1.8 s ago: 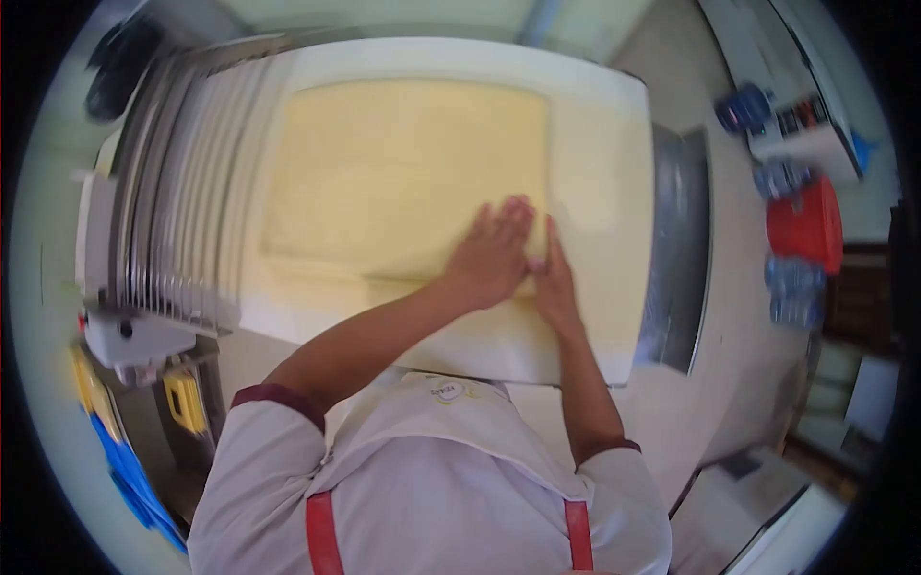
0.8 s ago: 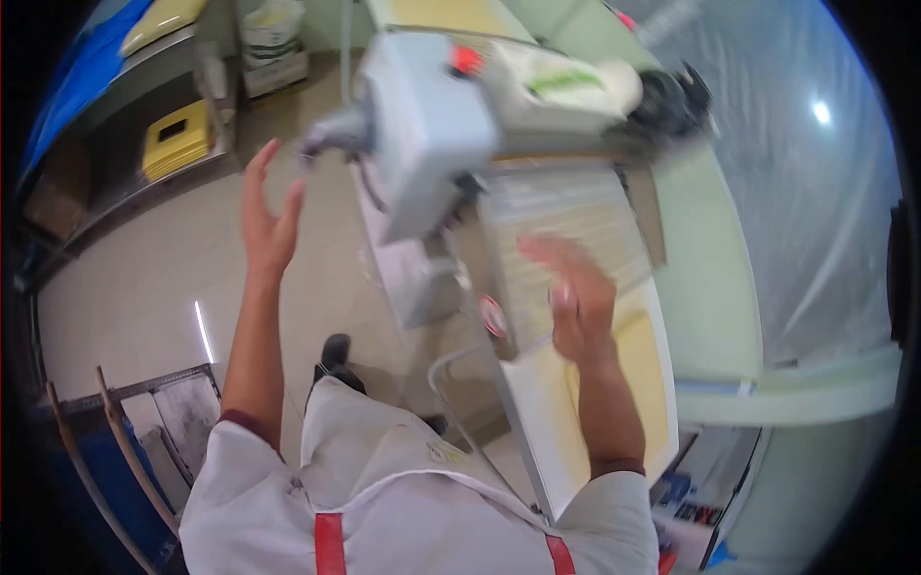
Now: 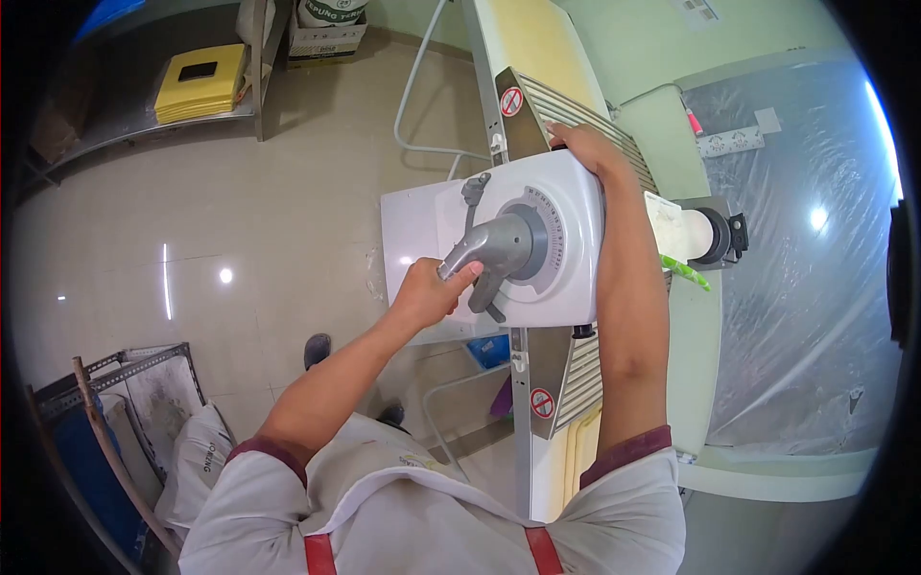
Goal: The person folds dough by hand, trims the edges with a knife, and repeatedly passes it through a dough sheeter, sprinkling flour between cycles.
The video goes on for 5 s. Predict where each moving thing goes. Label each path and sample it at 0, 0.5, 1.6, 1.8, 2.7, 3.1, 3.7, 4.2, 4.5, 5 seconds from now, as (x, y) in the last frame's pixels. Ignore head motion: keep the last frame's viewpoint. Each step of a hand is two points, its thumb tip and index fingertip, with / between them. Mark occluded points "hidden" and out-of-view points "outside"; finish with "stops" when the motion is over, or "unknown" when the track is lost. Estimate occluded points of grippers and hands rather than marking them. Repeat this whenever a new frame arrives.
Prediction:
pale yellow dough sheet: (580, 446) (580, 446) (605, 336) (611, 326) (647, 337) stops
gray sheeter adjustment lever: (486, 247) (483, 252) (509, 266) (507, 264) (486, 250) stops
left hand: (482, 269)/(459, 296) (469, 260)/(463, 288) (491, 267)/(471, 295) (491, 266)/(469, 293) (483, 281)/(461, 297) (473, 275)/(459, 274) (479, 267)/(461, 267) (479, 265)/(456, 265) (475, 274)/(458, 276) (474, 277)/(459, 274)
right hand: (547, 126)/(556, 151) (555, 114)/(563, 124) (586, 396)/(603, 378) (566, 407)/(575, 387) (627, 311)/(611, 288) (626, 313)/(614, 291) (599, 292)/(628, 263) (590, 260)/(612, 223) (563, 175)/(574, 144) (545, 136)/(553, 149)

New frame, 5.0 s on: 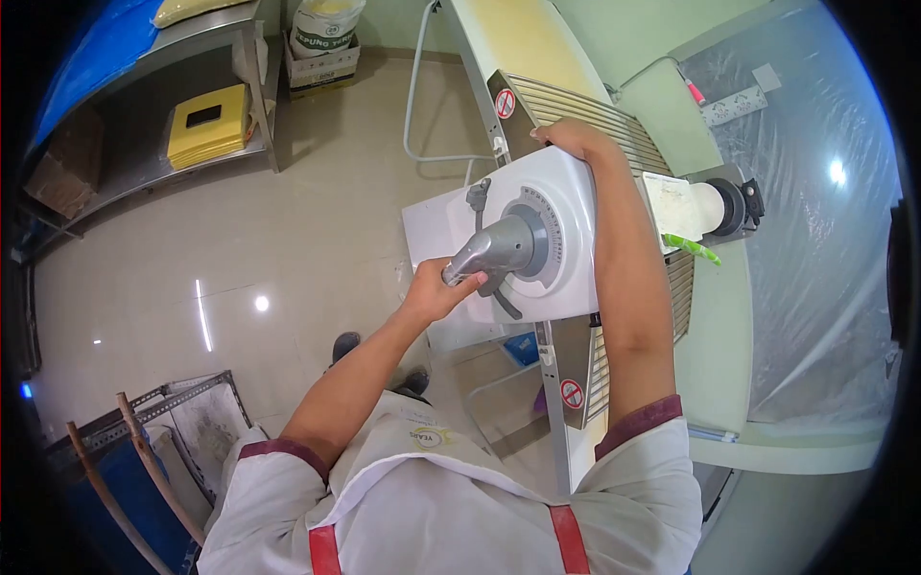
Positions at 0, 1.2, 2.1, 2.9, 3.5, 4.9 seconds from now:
pale yellow dough sheet: (602, 381) (602, 381) (595, 296) (563, 85) stops
gray sheeter adjustment lever: (489, 249) (488, 242) (463, 243) (480, 244) (489, 246) (494, 244)
left hand: (484, 279)/(471, 278) (463, 262)/(450, 264) (455, 247)/(444, 252) (468, 259)/(452, 260) (477, 272)/(465, 263) (442, 131)/(446, 126)
right hand: (534, 134)/(546, 144) (590, 277)/(617, 238) (617, 373)/(636, 361) (627, 348)/(639, 339) (641, 296)/(622, 276) (652, 276)/(639, 267)

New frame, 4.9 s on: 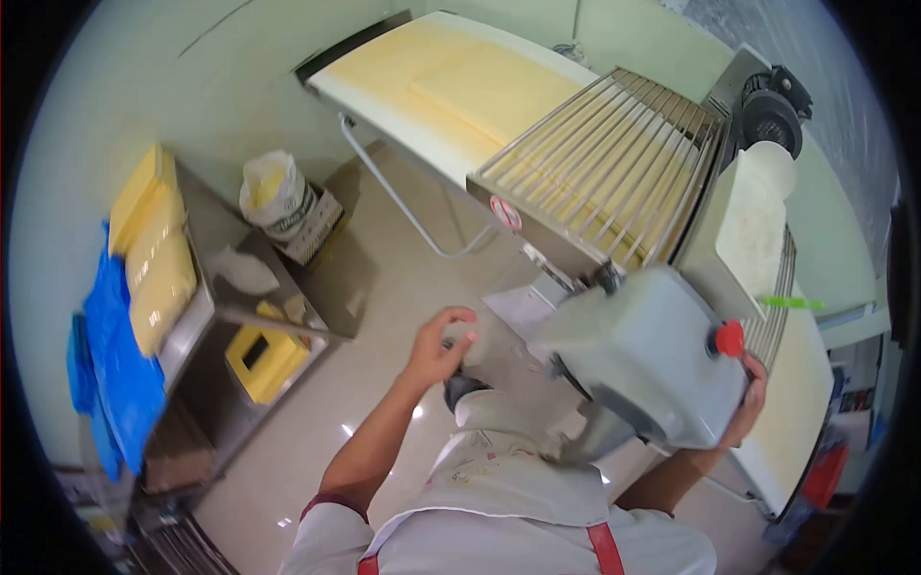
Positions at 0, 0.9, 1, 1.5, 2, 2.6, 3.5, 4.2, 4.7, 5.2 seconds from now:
pale yellow dough sheet: (540, 126) (604, 192) (606, 196) (774, 347) stops
gray sheeter adjustment lever: (597, 436) (597, 436) (597, 436) (597, 436) (597, 436) (591, 427) (590, 426) (573, 439) stops
left hand: (474, 335)/(471, 318) (564, 82)/(574, 101) (566, 82)/(578, 103) (506, 61)/(519, 69) (528, 368)/(529, 355) (587, 444)/(570, 444) (583, 442)/(566, 433) (456, 428)/(452, 416) (318, 291)/(321, 288) (397, 106)/(401, 106)
right hand: (758, 388)/(743, 360) (743, 392)/(742, 388) (746, 390)/(744, 382) (746, 382)/(749, 371) (741, 400)/(751, 375) (581, 314)/(585, 285) (582, 311)/(592, 288) (588, 318)/(597, 300) (629, 311)/(648, 289) (675, 317)/(688, 312)

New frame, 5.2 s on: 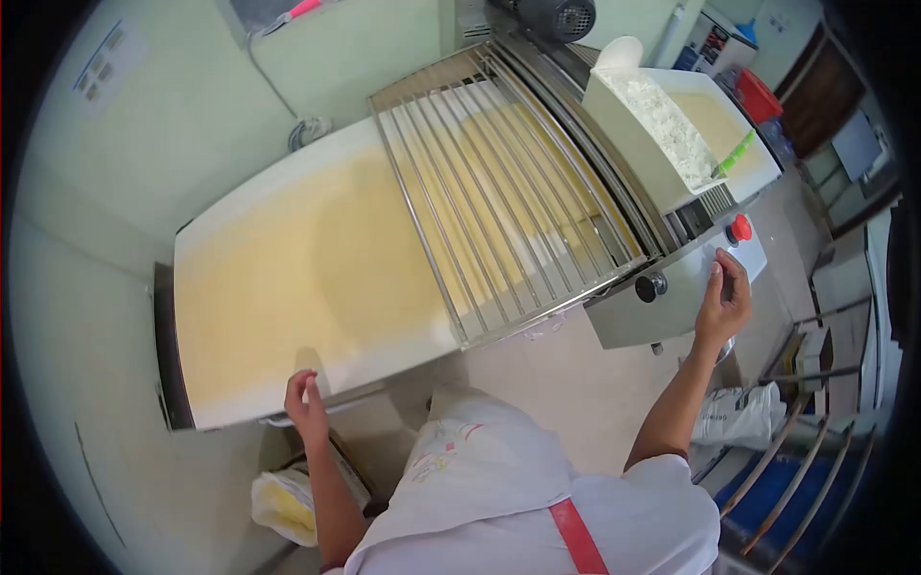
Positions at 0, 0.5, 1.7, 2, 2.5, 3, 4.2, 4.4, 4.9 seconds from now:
pale yellow dough sheet: (554, 180) (554, 180) (369, 224) (332, 236) (284, 273) (276, 289) (201, 319) stops
left hand: (312, 378)/(311, 372) (389, 263)/(369, 227) (347, 264)/(321, 239) (304, 278)/(280, 257) (282, 260)/(273, 237) (224, 297)/(209, 283) (272, 337)/(249, 330) (304, 352)/(277, 344) (502, 424)/(478, 422)
right hand: (718, 266)/(720, 255) (597, 330)/(618, 313) (719, 119)/(716, 104) (688, 152)/(690, 146) (794, 178)/(789, 191) (753, 156)/(759, 154) (675, 204)/(662, 198) (719, 196)/(703, 191) (731, 192)/(716, 186)

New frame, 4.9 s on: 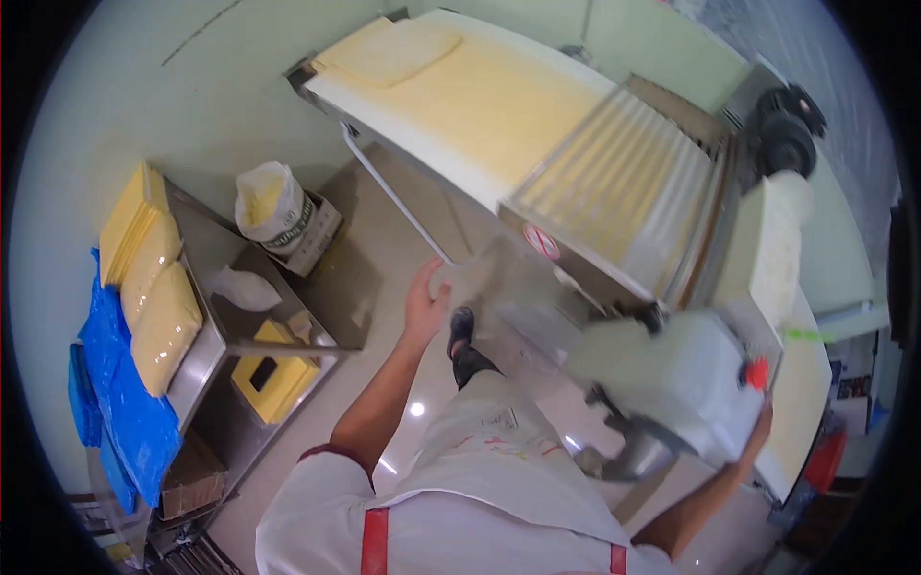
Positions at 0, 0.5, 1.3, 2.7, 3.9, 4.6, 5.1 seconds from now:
pale yellow dough sheet: (389, 52) (389, 52) (389, 52) (389, 52) (769, 358) (817, 395) (827, 369)
left hand: (447, 283)/(440, 259) (587, 461)/(583, 438) (757, 428)/(763, 421) (798, 395)/(807, 378) (795, 336)/(796, 321) (853, 368)/(844, 370) (848, 276)/(845, 290)
right hand: (767, 402)/(761, 389) (764, 395)/(752, 389) (774, 417)/(784, 409) (789, 455)/(796, 454) (776, 412)/(791, 402) (824, 445)/(826, 442) (834, 399)/(840, 386)

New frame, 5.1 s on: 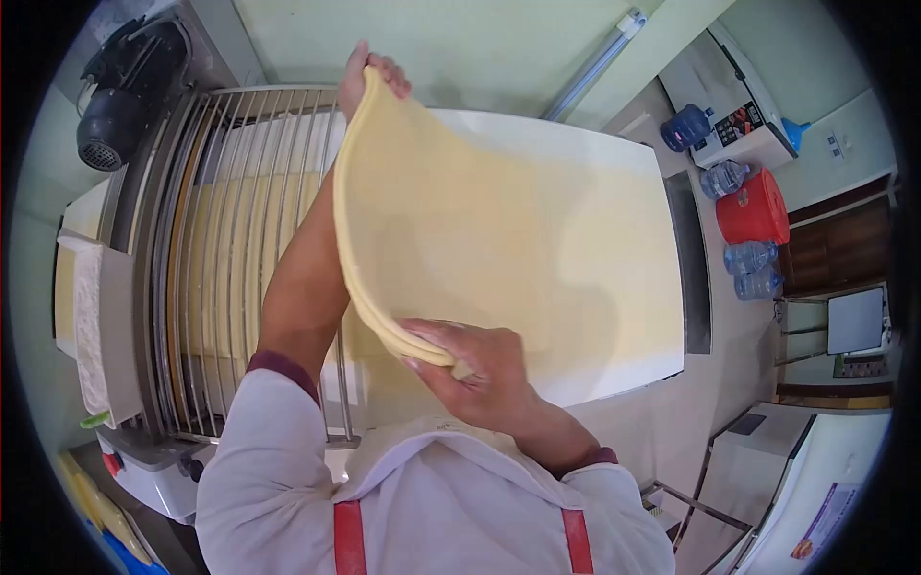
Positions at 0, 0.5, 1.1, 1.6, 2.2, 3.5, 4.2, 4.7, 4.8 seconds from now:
pale yellow dough sheet: (439, 244) (434, 262) (467, 260) (533, 258) (509, 260) (474, 284) (463, 269) (515, 277) (504, 271)
left hand: (360, 41)/(373, 67) (83, 380)/(78, 357) (127, 436)/(106, 420) (552, 268)/(526, 231) (539, 277)/(508, 252) (460, 391)/(437, 383) (414, 334)/(414, 328) (549, 345)/(553, 333) (516, 379)/(514, 365)
right hand: (412, 359)/(401, 321) (486, 271)/(506, 235) (582, 259)/(598, 234) (537, 169)/(539, 157) (503, 175)/(511, 177) (591, 183)/(594, 155) (397, 181)/(400, 171) (523, 158)/(523, 154) (516, 153)/(518, 145)

